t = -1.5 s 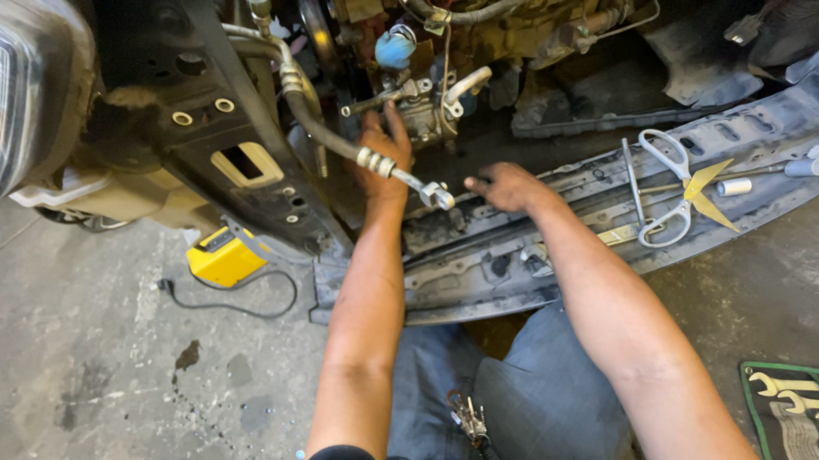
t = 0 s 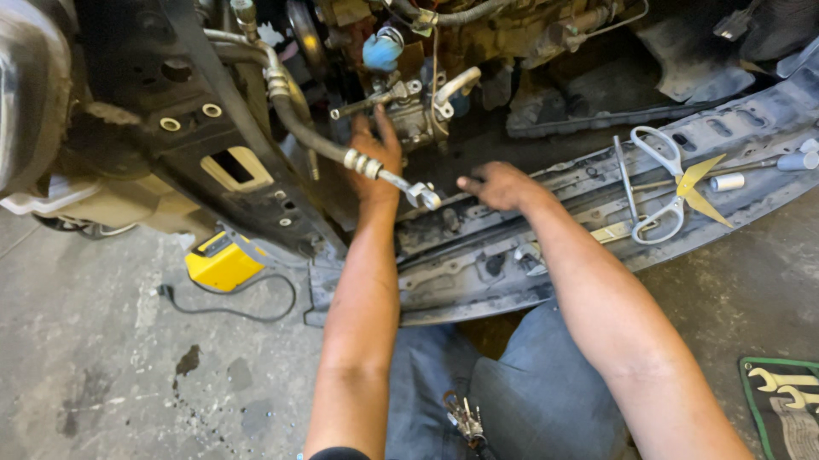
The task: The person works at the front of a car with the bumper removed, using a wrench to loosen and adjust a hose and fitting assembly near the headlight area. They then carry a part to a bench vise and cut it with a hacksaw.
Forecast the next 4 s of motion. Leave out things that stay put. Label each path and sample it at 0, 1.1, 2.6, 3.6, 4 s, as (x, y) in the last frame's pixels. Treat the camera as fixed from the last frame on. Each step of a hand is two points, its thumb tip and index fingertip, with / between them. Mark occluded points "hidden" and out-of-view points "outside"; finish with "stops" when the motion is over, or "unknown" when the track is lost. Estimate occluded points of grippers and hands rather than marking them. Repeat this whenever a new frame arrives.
bent metal pipe fitting: (374, 101) (374, 101) (377, 100) (399, 64) (477, 225)
left hand: (381, 107)/(375, 129) (396, 118)/(384, 128) (379, 108)/(333, 111) (371, 41)/(389, 59) (463, 261)/(449, 216)
right hand: (448, 181)/(469, 171) (450, 184)/(465, 175) (426, 127)/(411, 94) (434, 84)/(428, 70) (510, 206)/(493, 169)

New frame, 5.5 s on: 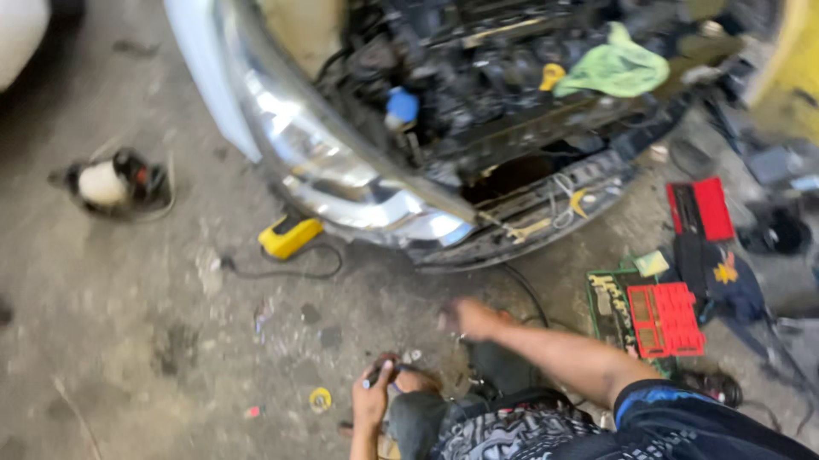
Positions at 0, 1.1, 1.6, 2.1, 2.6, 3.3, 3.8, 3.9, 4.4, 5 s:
bent metal pipe fitting: (376, 374) (469, 295) (435, 326) (439, 328) (454, 310) (68, 338) outside outside outside outside
green cloth: (614, 69) (609, 135) hidden hidden hidden hidden hidden hidden hidden hidden
left hand: (389, 364)/(391, 360) (481, 290)/(482, 291) (451, 323)/(450, 323) (454, 321)/(454, 323) (465, 304)/(467, 303) (56, 350)/(69, 337) outside outside outside outside
right hand: (436, 323)/(439, 310) (617, 147)/(631, 131) (465, 161)/(459, 157) (464, 166)/(464, 165) (510, 235)/(511, 242) (89, 321)/(57, 307) outside outside outside outside

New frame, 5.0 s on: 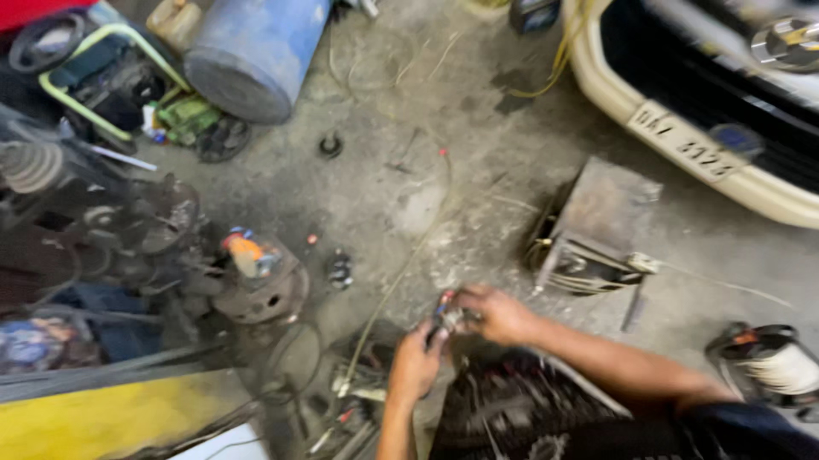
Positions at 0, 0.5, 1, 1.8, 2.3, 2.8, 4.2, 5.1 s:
bent metal pipe fitting: (445, 318) (390, 186) (431, 40) outside outside outside outside outside
left hand: (443, 336)/(436, 322) (384, 192)/(383, 191) (413, 33)/(408, 18) outside outside outside outside outside
right hand: (461, 330)/(450, 308) (397, 190)/(393, 173) (453, 56)/(460, 55) outside outside outside outside outside

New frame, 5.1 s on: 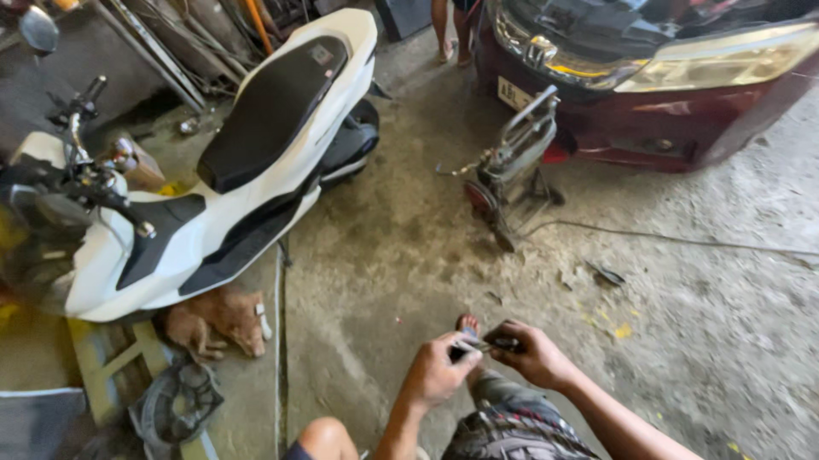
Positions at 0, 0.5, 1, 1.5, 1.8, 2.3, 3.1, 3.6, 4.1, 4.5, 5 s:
bent metal pipe fitting: (476, 345) (367, 173) (410, 84) outside outside outside outside outside outside outside outside
left hand: (478, 353)/(476, 344) (373, 184)/(374, 179) (396, 72)/(401, 73) outside outside outside outside outside outside outside outside
right hand: (493, 351)/(487, 340) (385, 160)/(379, 152) (427, 97)/(429, 95) (434, 7)/(438, 4) outside outside outside outside outside outside outside

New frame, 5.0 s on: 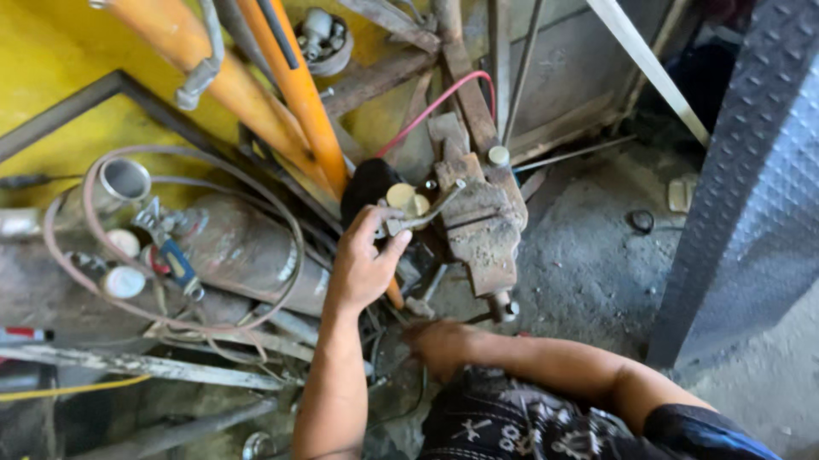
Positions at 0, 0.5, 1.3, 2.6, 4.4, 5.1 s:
bent metal pipe fitting: (426, 216) (444, 234) (444, 239) (441, 245) (430, 260) (430, 260)
steel vise handle: (471, 321) (561, 312) (446, 345) (429, 372) hidden (493, 356)
left hand: (407, 233)/(399, 217) (421, 244)/(418, 225) (425, 251)/(422, 235) (421, 261)/(418, 244) unknown
right hand: (415, 367)/(407, 354) (573, 315)/(572, 288) (408, 382)/(397, 360) (448, 384)/(439, 364) (404, 229)/(400, 241) (588, 400)/(585, 386)

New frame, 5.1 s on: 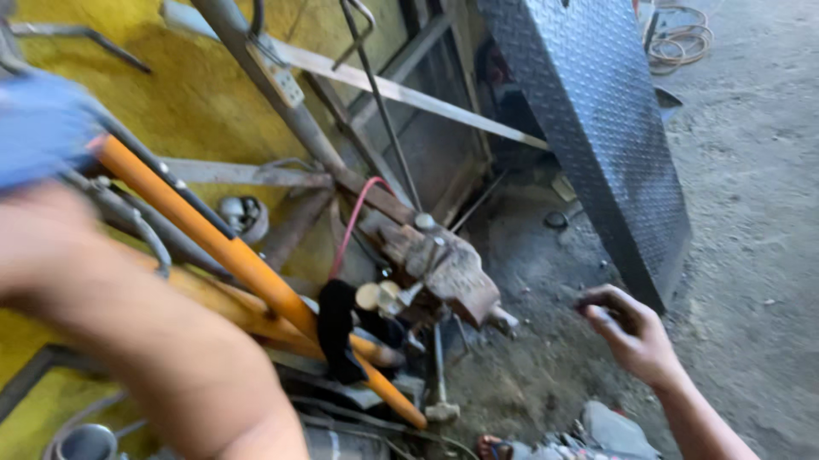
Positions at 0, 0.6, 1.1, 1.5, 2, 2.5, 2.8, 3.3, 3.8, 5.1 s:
bent metal pipe fitting: (422, 280) (422, 280) (411, 267) (416, 261) (414, 262) (411, 272) (411, 270) (414, 271) stops
blue hacksaw: (45, 128) (772, 265) (760, 435) (719, 330) (506, 313) (483, 328) (477, 326) (475, 326) (469, 323) (463, 321)
left hand: outside (818, 364)/(786, 287) (401, 261)/(386, 262) (396, 262)/(393, 261) (404, 263)/(397, 271) (387, 264)/(394, 267) (389, 265)/(396, 272) (401, 269)/(394, 276) stops
right hand: (592, 314)/(583, 309) (677, 308)/(707, 272) (774, 389)/(749, 399) outside/(751, 423) (616, 440)/(579, 374) (568, 427)/(546, 377) (563, 426)/(542, 378) (559, 429)/(540, 380) (554, 429)/(535, 378) (509, 401)/(496, 364)

